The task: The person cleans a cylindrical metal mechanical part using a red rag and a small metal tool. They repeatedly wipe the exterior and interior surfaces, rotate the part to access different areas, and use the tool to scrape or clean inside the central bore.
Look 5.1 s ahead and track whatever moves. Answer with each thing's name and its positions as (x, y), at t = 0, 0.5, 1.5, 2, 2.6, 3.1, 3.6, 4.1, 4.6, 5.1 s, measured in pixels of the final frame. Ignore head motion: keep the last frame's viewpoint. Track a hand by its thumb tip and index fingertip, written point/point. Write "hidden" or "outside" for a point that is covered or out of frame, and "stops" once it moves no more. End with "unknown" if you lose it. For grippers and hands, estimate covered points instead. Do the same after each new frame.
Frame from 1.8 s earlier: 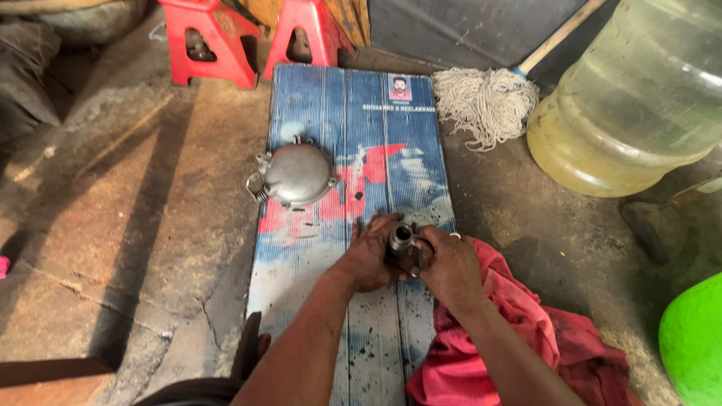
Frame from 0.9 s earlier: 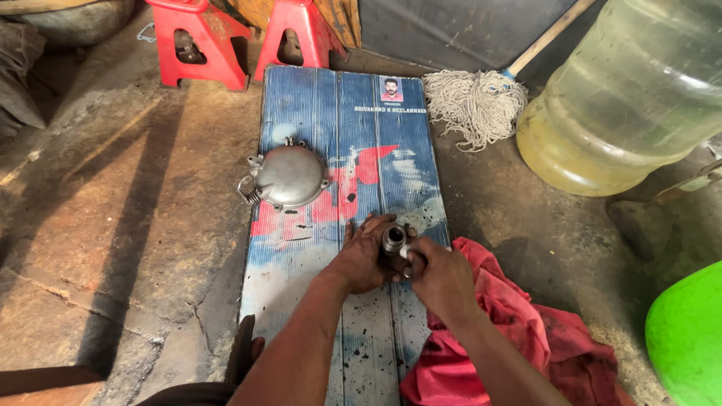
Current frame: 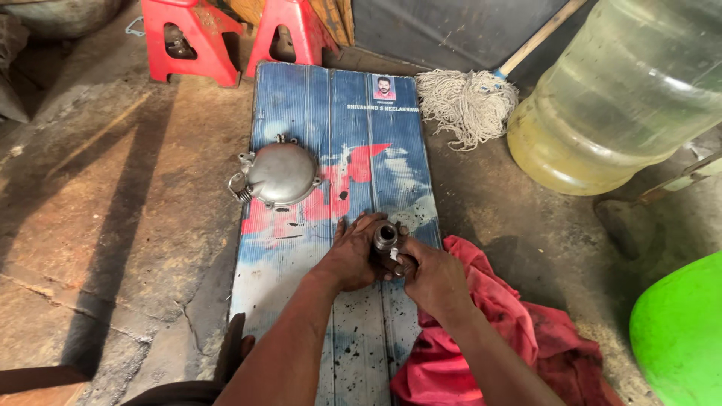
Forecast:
small flat metal tool: (395, 254) (408, 253) (405, 241) (400, 246) (402, 246) (403, 243) (402, 246) (401, 248) (410, 247) (408, 242)
round silver engine cover: (281, 174) (281, 174) (281, 174) (281, 174) (281, 174) (281, 174) (281, 174) (283, 184) (167, 178) (37, 301)
left hand: (391, 279)/(394, 225) (394, 283)/(399, 224) (379, 278)/(390, 216) (378, 270)/(392, 220) (380, 265)/(393, 223) (381, 267)/(395, 226) (390, 264)/(394, 222) (248, 188)/(238, 172) (120, 190)/(110, 191) (71, 256)/(67, 260)
right hand: (406, 255)/(404, 243) (411, 250)/(407, 237) (416, 242)/(404, 229) (414, 252)/(402, 238) (411, 248)/(409, 243) (411, 247)/(409, 240) (406, 251)/(408, 247) (409, 253)/(406, 244) (414, 252)/(411, 240) (414, 247)/(412, 235)

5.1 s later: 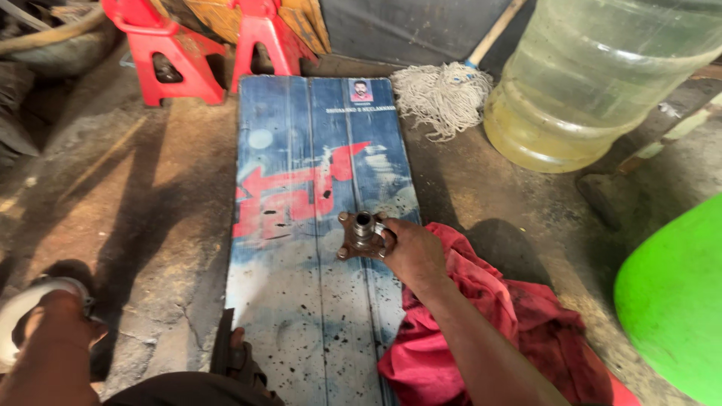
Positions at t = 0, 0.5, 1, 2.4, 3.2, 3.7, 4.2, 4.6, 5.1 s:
small flat metal tool: (380, 230) (375, 229) (379, 239) (386, 239) (384, 243) (381, 243) (387, 234) (385, 238) (385, 246)
round silver engine cover: (39, 314) (52, 304) stops
left hand: (69, 272)/(66, 276) (336, 236)/(315, 192) (358, 274)/(363, 219) (361, 272)/(372, 227) (361, 268)/(372, 226) (362, 266)/(372, 234) (364, 264)/(372, 234) (364, 261)/(371, 228) (358, 264)/(372, 230)
right hand: (385, 234)/(383, 223) (385, 234)/(380, 222) (390, 238)/(387, 236) (393, 235)/(392, 230) (391, 242)/(394, 242) (387, 244)/(391, 241) (384, 260)/(391, 241) (389, 249)/(389, 244) (398, 245)/(394, 240)

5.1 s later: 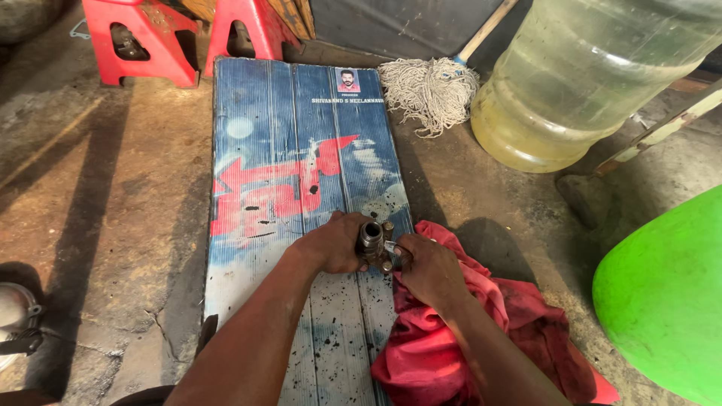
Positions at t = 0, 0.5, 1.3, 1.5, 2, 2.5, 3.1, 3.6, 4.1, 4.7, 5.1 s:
small flat metal tool: (393, 248) (393, 237) (392, 245) (389, 246) (392, 240) (390, 241) (387, 239) (379, 254) (387, 252) (392, 236) (385, 232)
left hand: (363, 266)/(377, 231) (362, 265)/(372, 223) (360, 262)/(371, 220) (360, 262)/(373, 222) (360, 260)/(368, 213) (359, 261)/(368, 211) (356, 261)/(368, 219) (356, 259)/(371, 219) (382, 279)/(342, 218) (345, 274)/(361, 217) (362, 276)/(368, 216)
right hand: (407, 247)/(402, 242) (403, 252)/(403, 250) (403, 249)/(403, 247) (404, 252)/(404, 248) (396, 244)/(404, 242) (398, 244)/(402, 244) (399, 258)/(395, 249) (391, 256)/(388, 248) (398, 247)/(403, 245) (404, 244)/(397, 239) (395, 235)/(394, 234)

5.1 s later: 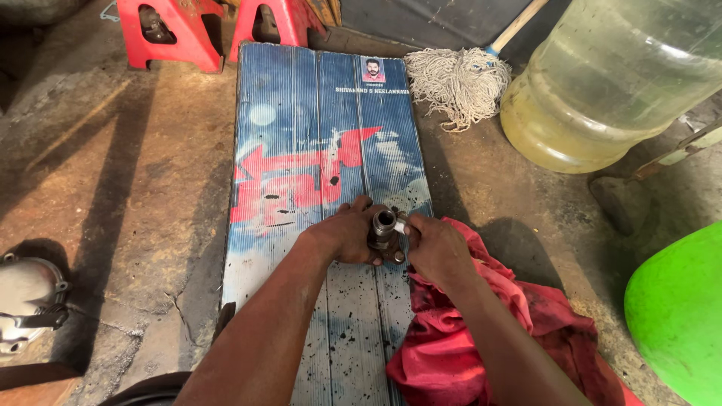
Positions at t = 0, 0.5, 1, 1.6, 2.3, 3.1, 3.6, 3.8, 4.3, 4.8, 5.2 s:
small flat metal tool: (402, 228) (400, 240) (407, 230) (405, 235) (399, 238) (424, 228) (403, 233) (401, 233) (401, 226) (406, 237) (408, 243)
left hand: (376, 272)/(384, 210) (378, 269)/(386, 210) (378, 268)/(386, 210) (379, 265)/(383, 210) (376, 266)/(386, 210) (372, 276)/(380, 190) (376, 273)/(373, 227) (377, 271)/(372, 227) (378, 275)/(372, 231) stops
right hand: (412, 232)/(411, 231) (416, 242)/(411, 240) (418, 236)/(420, 233) (415, 242)/(416, 241) (416, 246)/(401, 234) (421, 229)/(419, 216) (400, 237)/(397, 223) (405, 247)/(404, 235) (402, 239)/(408, 236) (409, 244)/(414, 233) (411, 256)/(410, 246)

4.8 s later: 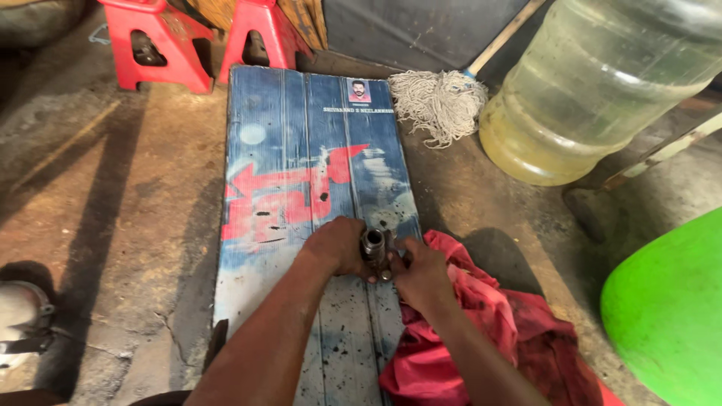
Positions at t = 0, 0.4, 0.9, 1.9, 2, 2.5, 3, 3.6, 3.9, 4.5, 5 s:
small flat metal tool: (393, 246) (395, 252) (394, 248) (394, 252) (389, 266) (393, 239) (391, 258) (387, 263) (387, 256) (400, 231) (390, 245)
left hand: (368, 283)/(358, 244) (367, 279)/(360, 243) (367, 278)/(364, 234) (366, 278)/(366, 238) (366, 277)/(366, 237) (366, 276)/(368, 236) (366, 271)/(369, 232) stops
right hand: (395, 252)/(400, 241) (398, 265)/(397, 255) (401, 256)/(402, 246) (401, 255)/(402, 256) (398, 263)/(399, 259) (401, 249)/(403, 251) (400, 258)/(401, 256) (399, 263)/(396, 257) (396, 260)/(387, 252) (409, 237)/(401, 231) (405, 246)/(402, 242)

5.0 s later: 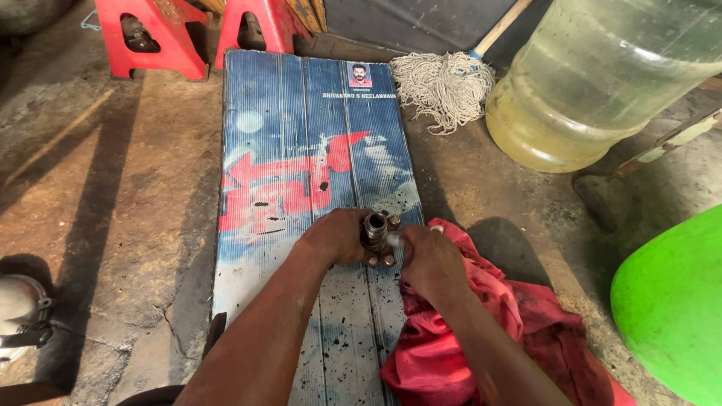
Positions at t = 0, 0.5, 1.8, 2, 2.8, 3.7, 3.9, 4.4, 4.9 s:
small flat metal tool: (395, 239) (403, 230) (399, 234) (398, 239) (411, 227) (430, 222) (422, 225) (418, 220) hidden
left hand: (374, 266)/(376, 223) (372, 266)/(375, 224) (369, 271)/(370, 218) (362, 264)/(367, 217) (355, 251)/(369, 209) (355, 265)/(366, 212) stops
right hand: (410, 239)/(408, 235) (413, 243)/(407, 235) (413, 241)/(410, 236) (414, 243)/(405, 238) (403, 261)/(379, 250) (409, 256)/(390, 237) (411, 260)/(383, 249) (399, 262)/(380, 248) (401, 248)/(390, 242)

